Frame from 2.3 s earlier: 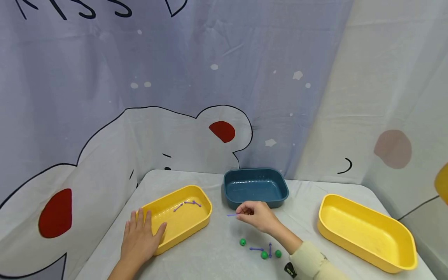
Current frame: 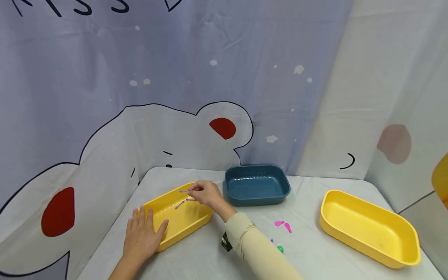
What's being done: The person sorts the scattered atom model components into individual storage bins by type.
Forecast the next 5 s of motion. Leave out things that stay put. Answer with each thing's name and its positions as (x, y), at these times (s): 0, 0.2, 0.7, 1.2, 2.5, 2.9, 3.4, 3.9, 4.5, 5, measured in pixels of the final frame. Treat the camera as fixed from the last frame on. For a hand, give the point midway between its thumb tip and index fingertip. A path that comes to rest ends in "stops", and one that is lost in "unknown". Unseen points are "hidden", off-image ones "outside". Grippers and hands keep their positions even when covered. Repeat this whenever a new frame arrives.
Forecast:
purple bond stick: (186, 191) (189, 200) stops
right hand: (187, 191) (188, 188) (198, 190) (212, 197) (250, 213) (262, 215) (268, 228) (269, 235) (268, 240) (268, 240)

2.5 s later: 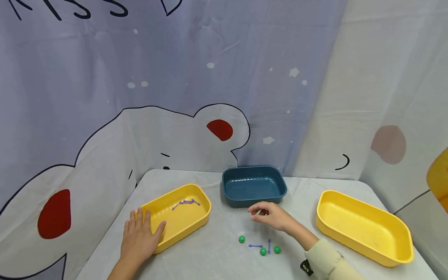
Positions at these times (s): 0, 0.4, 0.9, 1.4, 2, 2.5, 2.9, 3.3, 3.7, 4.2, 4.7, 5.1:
purple bond stick: (270, 246) (270, 246) (270, 246) (270, 246) (270, 246) (269, 246) (268, 244) (267, 241) (262, 232) (257, 224) (248, 217) (240, 212)
right hand: (247, 213) (259, 216) (265, 229) (266, 235) (265, 240) (265, 240) (266, 240) (265, 237) (264, 230) (259, 223) (249, 216) (241, 211)

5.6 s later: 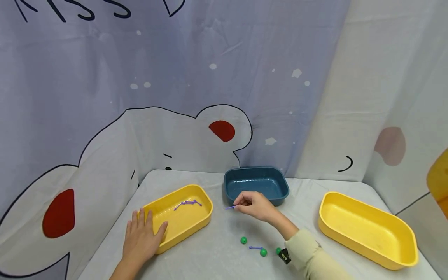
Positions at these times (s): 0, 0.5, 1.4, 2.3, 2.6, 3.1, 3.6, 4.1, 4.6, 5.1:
purple bond stick: (231, 207) (217, 204) (195, 200) (187, 199) (200, 209) stops
right hand: (232, 206) (220, 203) (198, 200) (190, 197) (189, 194) (195, 195) (208, 197) (223, 202) (239, 208) (253, 217)

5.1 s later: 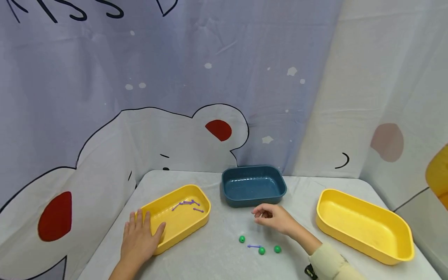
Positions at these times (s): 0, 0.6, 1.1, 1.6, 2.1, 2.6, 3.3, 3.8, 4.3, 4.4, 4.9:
purple bond stick: (254, 246) (254, 246) (254, 246) (254, 246) (254, 246) (253, 246) (253, 247) (254, 243) (254, 233) (254, 232) (249, 226)
right hand: (251, 216) (254, 229) (255, 236) (256, 241) (255, 244) (254, 244) (254, 244) (256, 240) (257, 232) (257, 230) (253, 226)

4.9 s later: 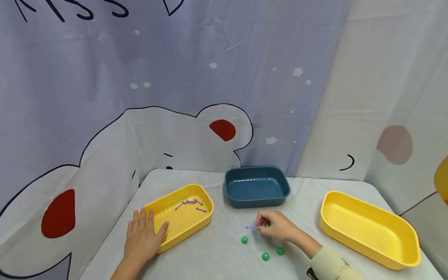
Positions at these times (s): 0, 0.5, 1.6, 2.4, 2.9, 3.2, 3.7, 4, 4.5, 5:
purple bond stick: (252, 227) (245, 220) (219, 210) (196, 202) (188, 202) (186, 202) (184, 210) stops
right hand: (256, 226) (247, 219) (222, 208) (197, 202) (190, 200) (187, 198) (194, 194) (207, 196) (228, 198) (244, 200)

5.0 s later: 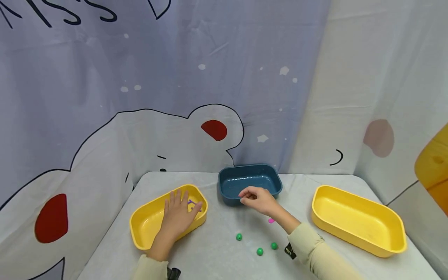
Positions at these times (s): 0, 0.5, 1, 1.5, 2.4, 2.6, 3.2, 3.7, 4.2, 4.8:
pink teardrop-shaped model piece: (281, 224) (281, 224) (281, 224) (281, 223) (280, 223) (280, 223) (280, 225) (280, 226) (278, 219) (268, 193)
left hand: (192, 196) (209, 192) (224, 185) unknown
right hand: (237, 198) (254, 203) (268, 211) (274, 218) (278, 223) (278, 223) (280, 225) (281, 226) (279, 219) (268, 193)

